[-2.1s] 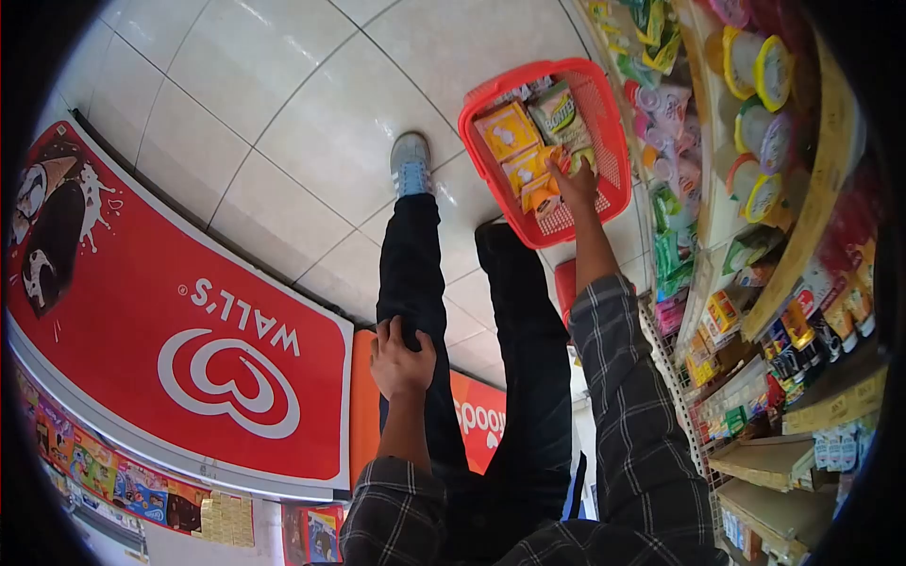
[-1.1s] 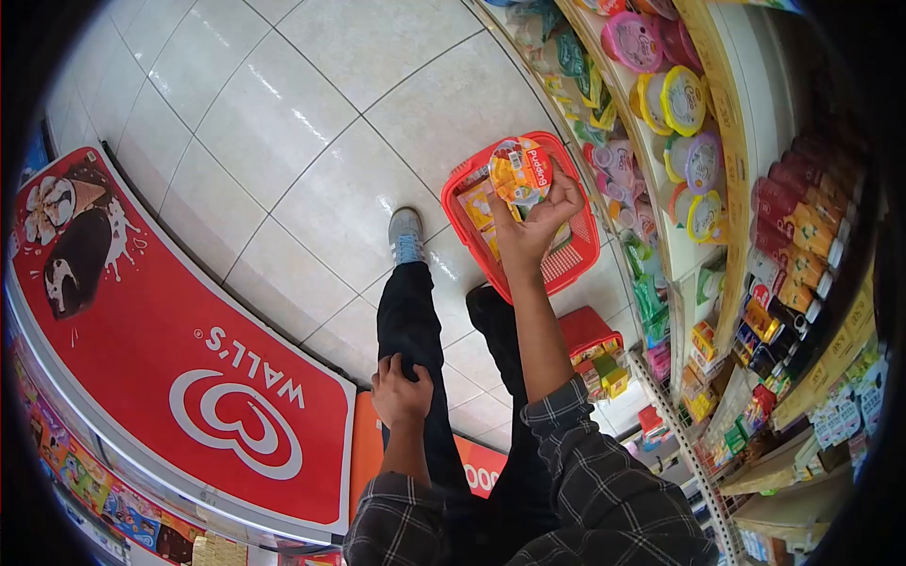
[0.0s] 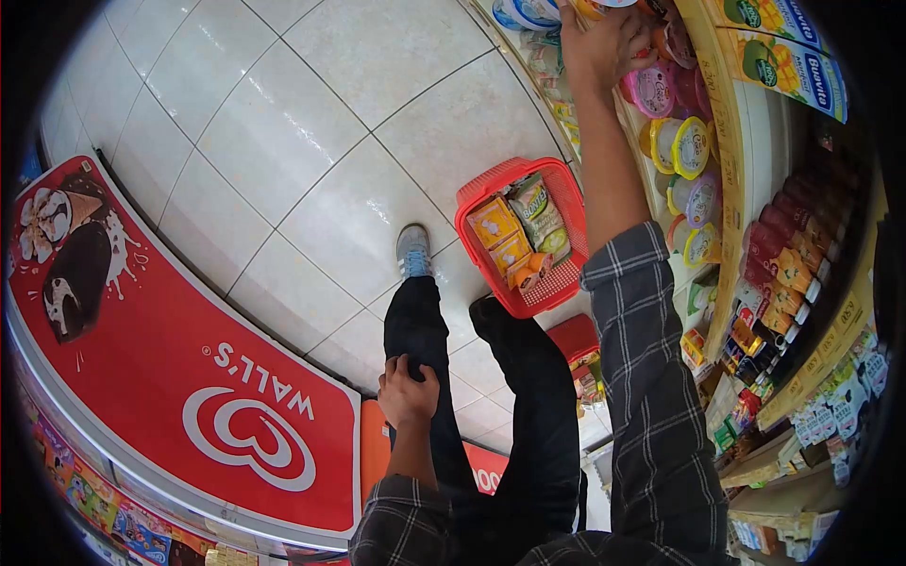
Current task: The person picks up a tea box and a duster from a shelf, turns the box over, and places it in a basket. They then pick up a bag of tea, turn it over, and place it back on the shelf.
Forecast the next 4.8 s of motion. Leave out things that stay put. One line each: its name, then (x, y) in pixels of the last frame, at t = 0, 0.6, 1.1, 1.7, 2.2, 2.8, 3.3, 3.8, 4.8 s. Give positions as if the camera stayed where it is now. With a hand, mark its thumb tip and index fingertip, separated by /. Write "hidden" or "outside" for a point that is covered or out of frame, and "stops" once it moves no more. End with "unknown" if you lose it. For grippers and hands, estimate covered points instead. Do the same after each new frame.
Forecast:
orange pudding cup: (541, 263) (541, 263) (541, 263) (537, 262) (527, 208) (568, 23) outside (612, 41) hidden
orange pudding cup: (525, 279) (525, 279) (525, 279) (525, 279) (525, 279) (525, 279) (525, 279) (525, 279) (540, 255)
right hand: (581, 6)/outside (566, 18)/(622, 1) (536, 202)/(548, 188) (514, 272)/(535, 274) (521, 212)/(546, 203) (538, 32)/(582, 19) outside (578, 83)/(576, 99) (535, 252)/(547, 249)

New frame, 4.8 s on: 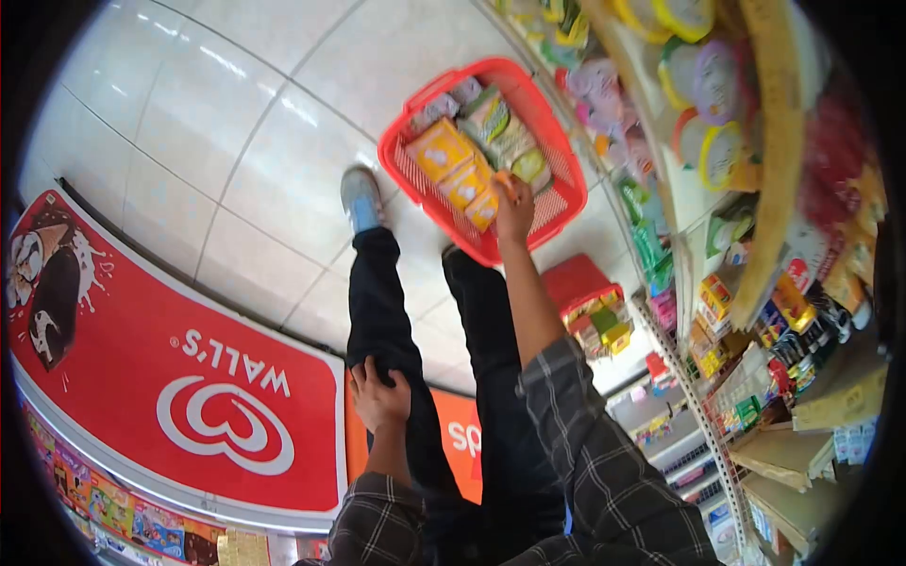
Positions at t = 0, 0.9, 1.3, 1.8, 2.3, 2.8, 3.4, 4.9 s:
green and tan feather duster: hidden hidden hidden hidden hidden hidden (601, 393) (494, 318)
yellow tea packet: (440, 150) (440, 150) (440, 150) (440, 150) (440, 150) (447, 154) (472, 175) (531, 268)
left hand: (390, 373)/(367, 359) (349, 371)/(335, 357) (355, 366)/(340, 350) (357, 367)/(339, 351) (359, 360)/(341, 352) (449, 147)/(443, 121) (473, 194)/(466, 164) (458, 273)/(478, 248)

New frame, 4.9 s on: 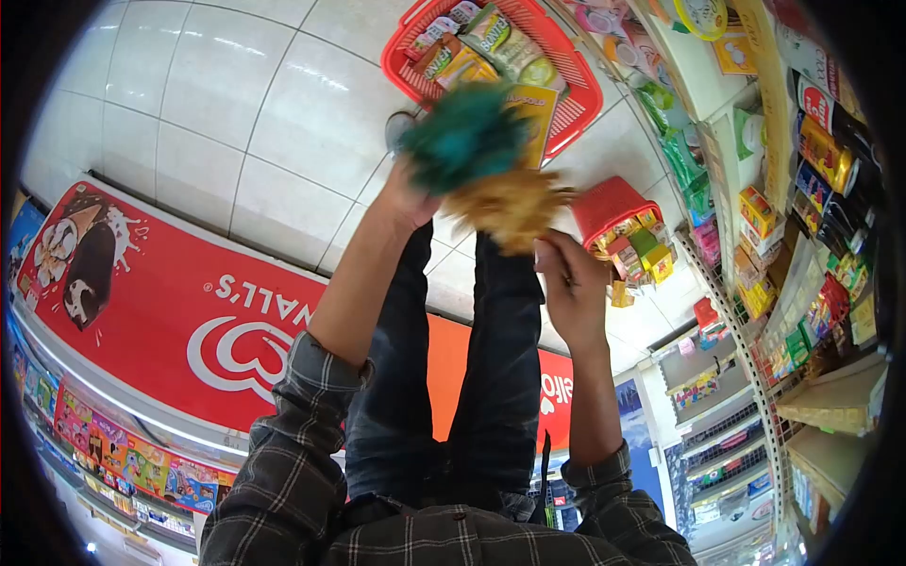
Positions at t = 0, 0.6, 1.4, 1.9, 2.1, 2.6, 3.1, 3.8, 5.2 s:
green and tan feather duster: (488, 170) (600, 90) (642, 158) (621, 155) (662, 144) (764, 118) (759, 92) (747, 69) (483, 53)
yellow tea packet: (527, 125) (536, 145) (557, 172) (601, 212) (615, 188) (733, 67) (723, 57) stops
left hand: (444, 125)/(467, 107) (486, 122)/(501, 118) (496, 134)/(563, 148) (618, 217)/(602, 179) (586, 195)/(574, 165) (571, 202)/(569, 186) (554, 200)/(550, 186) (551, 195)/(547, 184) (478, 172)/(476, 167)
right hand: (541, 246)/(540, 236) (553, 180)/(559, 176) (655, 227)/(645, 223) (597, 240)/(611, 219) (632, 209)/(639, 215) (730, 85)/(734, 89) (718, 69)/(728, 80) (707, 70)/(710, 66) (482, 106)/(505, 84)

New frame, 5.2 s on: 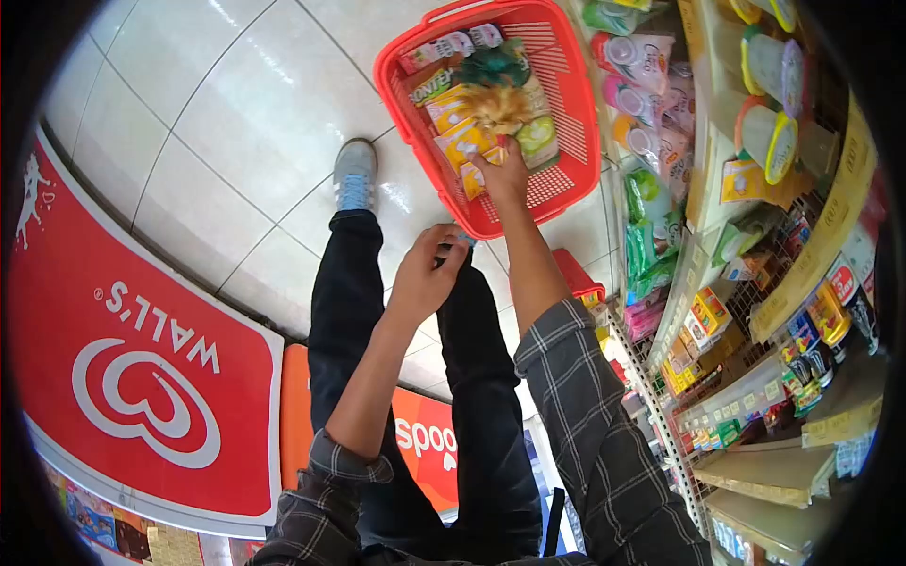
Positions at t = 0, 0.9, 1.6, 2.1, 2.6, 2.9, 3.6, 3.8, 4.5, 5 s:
green and tan feather duster: (494, 92) (516, 134) (577, 214) (608, 204) (612, 182) (566, 184) (612, 211) (473, 273) (518, 239) (582, 200)
yellow tea packet: (477, 175) (500, 189) (540, 244) (526, 217) (554, 231) (539, 252) (507, 217) (515, 210) (545, 207) (533, 231)
left hand: (461, 245)/(455, 235) (484, 237)/(474, 212) (518, 235)/(542, 221) (504, 234)/(520, 213) (518, 237)/(516, 192) (525, 226)/(529, 209) (479, 195)/(531, 187) (489, 196)/(537, 191) (491, 229)/(505, 208) (510, 246)/(524, 214)
right hand: (470, 155)/(503, 135) (499, 205)/(519, 186) (593, 293)/(588, 283) (606, 274)/(598, 266) (567, 249)/(570, 245) (541, 263)/(551, 262) (602, 282)/(599, 278) (539, 315)/(535, 306) (565, 298)/(559, 292) (593, 267)/(589, 258)

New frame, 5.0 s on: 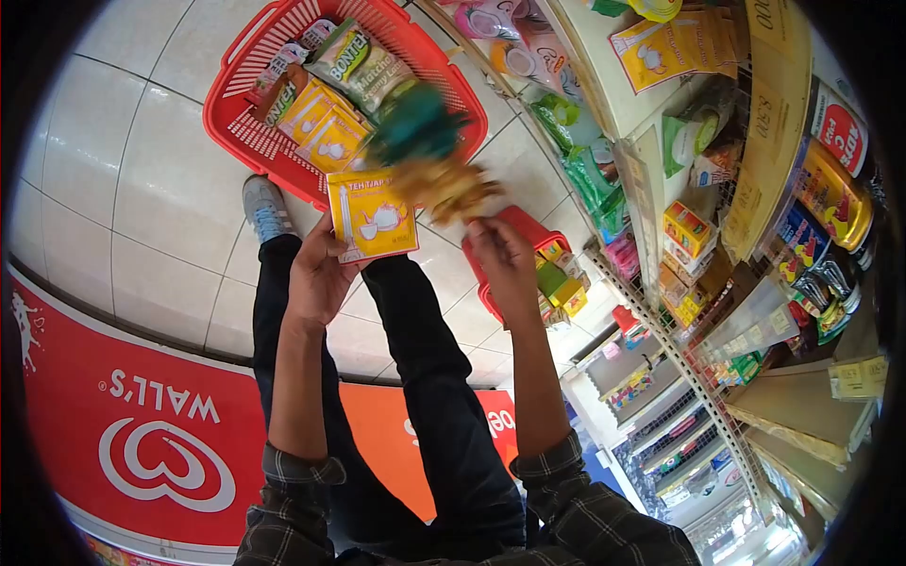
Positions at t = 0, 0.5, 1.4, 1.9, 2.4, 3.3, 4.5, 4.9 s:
green and tan feather duster: (429, 156) (552, 121) (726, 68) (728, 93) (733, 99) (718, 80) (347, 197) hidden
yellow tea packet: (372, 215) (472, 213) (633, 54) (656, 53) (664, 57) (655, 58) stops
yellow tea packet: hidden (364, 162) (364, 162) (364, 162) (364, 162) (364, 162) (367, 371) hidden
left hand: (340, 243)/(361, 200) (392, 249)/(410, 215) (398, 254)/(404, 232) (393, 251)/(398, 234) (390, 247)/(395, 231) (382, 241)/(390, 226) (324, 426)/(356, 348) unknown
right hand: (470, 227)/(467, 218) (518, 223)/(522, 212) (658, 59)/(682, 75) (678, 66)/(686, 72) (686, 72)/(711, 83) (643, 81)/(665, 99) (371, 382)/(383, 361) unknown

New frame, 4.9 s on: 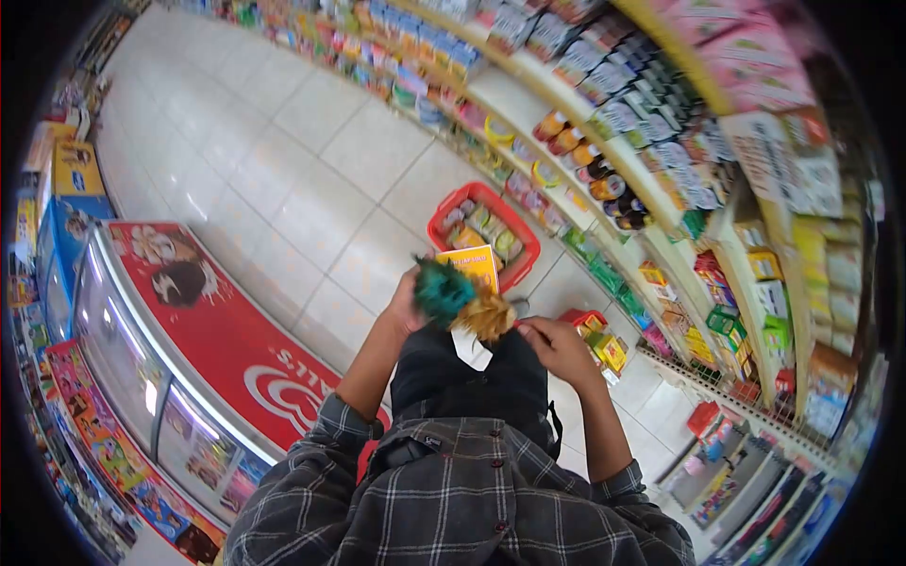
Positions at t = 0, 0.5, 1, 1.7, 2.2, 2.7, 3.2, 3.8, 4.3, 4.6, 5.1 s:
green and tan feather duster: (463, 301) (652, 330) (658, 452) (653, 456) (674, 402) (551, 286) (569, 237) hidden hidden hidden (481, 232)
yellow tea packet: (471, 269) (555, 355) (593, 460) (594, 461) (568, 400) (502, 328) (539, 251) (579, 201) stops
left hand: (422, 255)/(457, 262) (532, 340)/(578, 338) (604, 463)/(608, 443) (591, 474)/(614, 460) (572, 404)/(591, 388) (490, 309)/(490, 312) (435, 365)/(418, 342) (444, 373)/(425, 357) (444, 370)/(425, 355) (444, 368)/(425, 354) (450, 365)/(431, 355)
right hand: (530, 323)/(525, 318) (648, 401)/(644, 389) (613, 499)/(624, 480) (627, 498)/(623, 489) (617, 460)/(608, 446) (519, 343)/(519, 345) (543, 260)/(545, 261) (584, 209)/(588, 210) (582, 205)/(584, 209) (585, 210)/(586, 216) (487, 261)/(496, 252)

